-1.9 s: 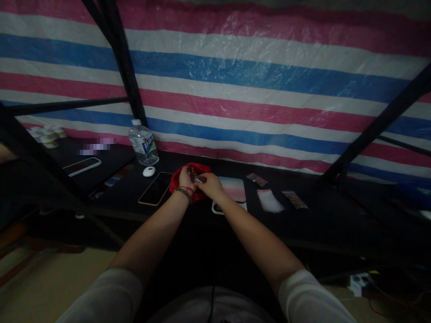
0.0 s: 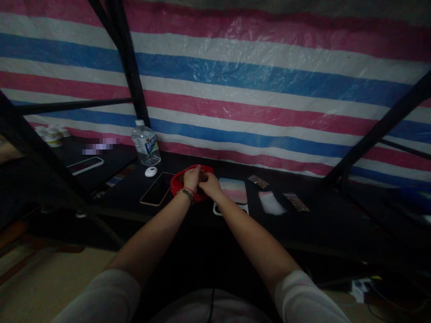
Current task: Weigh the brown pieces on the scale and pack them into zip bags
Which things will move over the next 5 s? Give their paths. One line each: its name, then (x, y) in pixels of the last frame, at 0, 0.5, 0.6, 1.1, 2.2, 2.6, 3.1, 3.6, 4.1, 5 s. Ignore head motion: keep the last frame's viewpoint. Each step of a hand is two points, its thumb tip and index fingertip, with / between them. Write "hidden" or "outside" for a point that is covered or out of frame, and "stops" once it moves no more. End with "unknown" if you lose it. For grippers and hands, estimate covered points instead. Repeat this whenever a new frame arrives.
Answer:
small clear measuring cup: (203, 178) (202, 178) (203, 178) (203, 177) (236, 186) stops
handful of brown pieces: (203, 178) (202, 178) (203, 178) (203, 178) (236, 187) stops
left hand: (201, 167)/(202, 170) (196, 165)/(201, 167) (193, 164)/(201, 166) (197, 170)/(199, 171) (203, 183)/(200, 185) (208, 178)/(206, 174) (208, 177)/(205, 173) (207, 175)/(207, 174) (206, 179)/(204, 177) (201, 186)/(201, 178)
right hand: (198, 183)/(198, 179) (198, 184)/(199, 178) (199, 183)/(201, 176) (200, 183)/(201, 176) (249, 178)/(249, 175) (251, 179)/(247, 181) stops

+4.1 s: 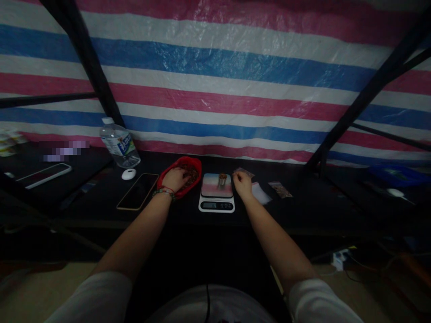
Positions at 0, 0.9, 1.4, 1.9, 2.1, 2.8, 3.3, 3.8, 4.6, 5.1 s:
left hand: (191, 176)/(188, 175) (185, 184)/(185, 175) (180, 177)/(183, 176) (214, 187)/(217, 188) (214, 188)/(219, 190) (184, 180)/(184, 177) (182, 183)/(181, 181) (177, 180)/(178, 180) (217, 187)/(219, 189) (219, 187)/(222, 188)

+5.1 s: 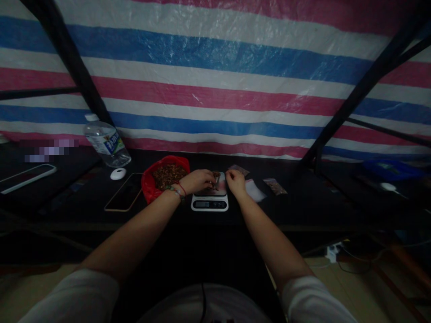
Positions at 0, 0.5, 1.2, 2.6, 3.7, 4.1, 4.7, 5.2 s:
small clear zip bag: (255, 190) (255, 190) (247, 187) (206, 188) (208, 194) (208, 199) (200, 201) (191, 190)
left hand: (212, 185)/(216, 186) (208, 184)/(212, 185) (176, 179)/(174, 183) (205, 190)/(203, 191) (205, 202)/(203, 208) (210, 204)/(208, 210) (205, 212)/(206, 191) (197, 195)/(194, 183)
right hand: (228, 173)/(225, 175) (228, 173)/(225, 175) (243, 190)/(247, 189) (214, 198)/(208, 189) (219, 196)/(215, 197) (213, 204)/(205, 204) (213, 193)/(210, 191) (214, 180)/(217, 174)

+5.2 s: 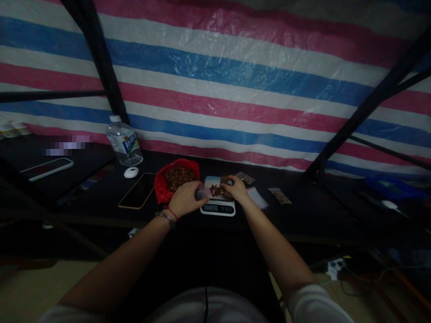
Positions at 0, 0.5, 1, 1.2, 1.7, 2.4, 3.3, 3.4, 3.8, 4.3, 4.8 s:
small clear measuring cup: (225, 181) (213, 185) (208, 183) (209, 182) (237, 177) (236, 183) stops
small clear zip bag: (203, 193) (199, 190) (200, 190) (201, 189) (193, 184) (198, 190) stops
handful of brown pieces: (225, 182) (211, 185) (205, 185) hidden hidden hidden hidden hidden hidden hidden hidden
left hand: (207, 198)/(204, 186) (206, 196)/(202, 183) (208, 196)/(203, 185) (208, 194)/(204, 186) (202, 188)/(198, 180) (206, 195)/(202, 188) stops
right hand: (222, 185)/(225, 180) (209, 193)/(209, 183) (207, 190)/(203, 176) (208, 189)/(203, 171) (234, 182)/(232, 172) (210, 191)/(208, 185) (212, 194)/(212, 182) (213, 193)/(213, 181) (224, 196)/(221, 185) (218, 192)/(215, 183) (221, 188)/(216, 188)

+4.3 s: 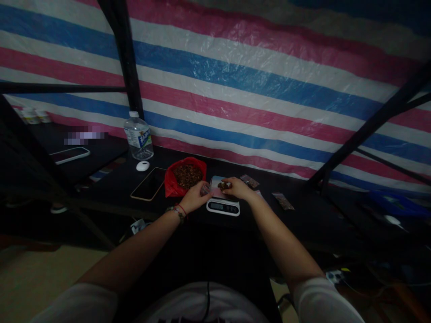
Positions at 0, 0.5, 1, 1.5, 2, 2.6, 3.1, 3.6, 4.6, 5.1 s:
small bunch of brown pieces: (224, 186) (222, 186) (220, 184) (208, 183) hidden hidden hidden hidden hidden hidden
right hand: (224, 192)/(222, 183) (227, 188)/(222, 187) (221, 185)/(217, 183) (208, 187)/(202, 184) (217, 183)/(214, 181) (223, 187)/(218, 188) (212, 184)/(205, 183) (208, 186)/(200, 183) (226, 189)/(222, 186) (233, 182)/(228, 182)

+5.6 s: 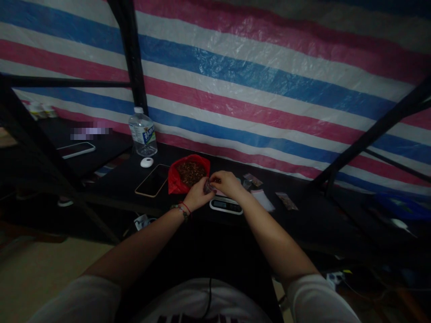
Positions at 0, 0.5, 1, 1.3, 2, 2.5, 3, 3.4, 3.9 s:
small clear zip bag: (209, 187) (222, 192) (234, 201) (234, 198) (233, 199) (230, 202) (230, 199) (231, 202) (231, 209)
left hand: (215, 191)/(213, 183) (226, 203)/(224, 182) (235, 216)/(235, 213) (234, 211)/(234, 205) (233, 203)/(231, 202) (230, 195)/(227, 196) (227, 193)/(225, 192) (229, 196)/(226, 196) (231, 203)/(230, 203)
right hand: (212, 184)/(209, 182) (231, 190)/(227, 191) (245, 195)/(244, 185) (241, 198)/(240, 187) (243, 195)/(242, 198) (239, 197)/(239, 199) (240, 197)/(240, 197) (240, 197)/(239, 199) (234, 202)/(234, 204)

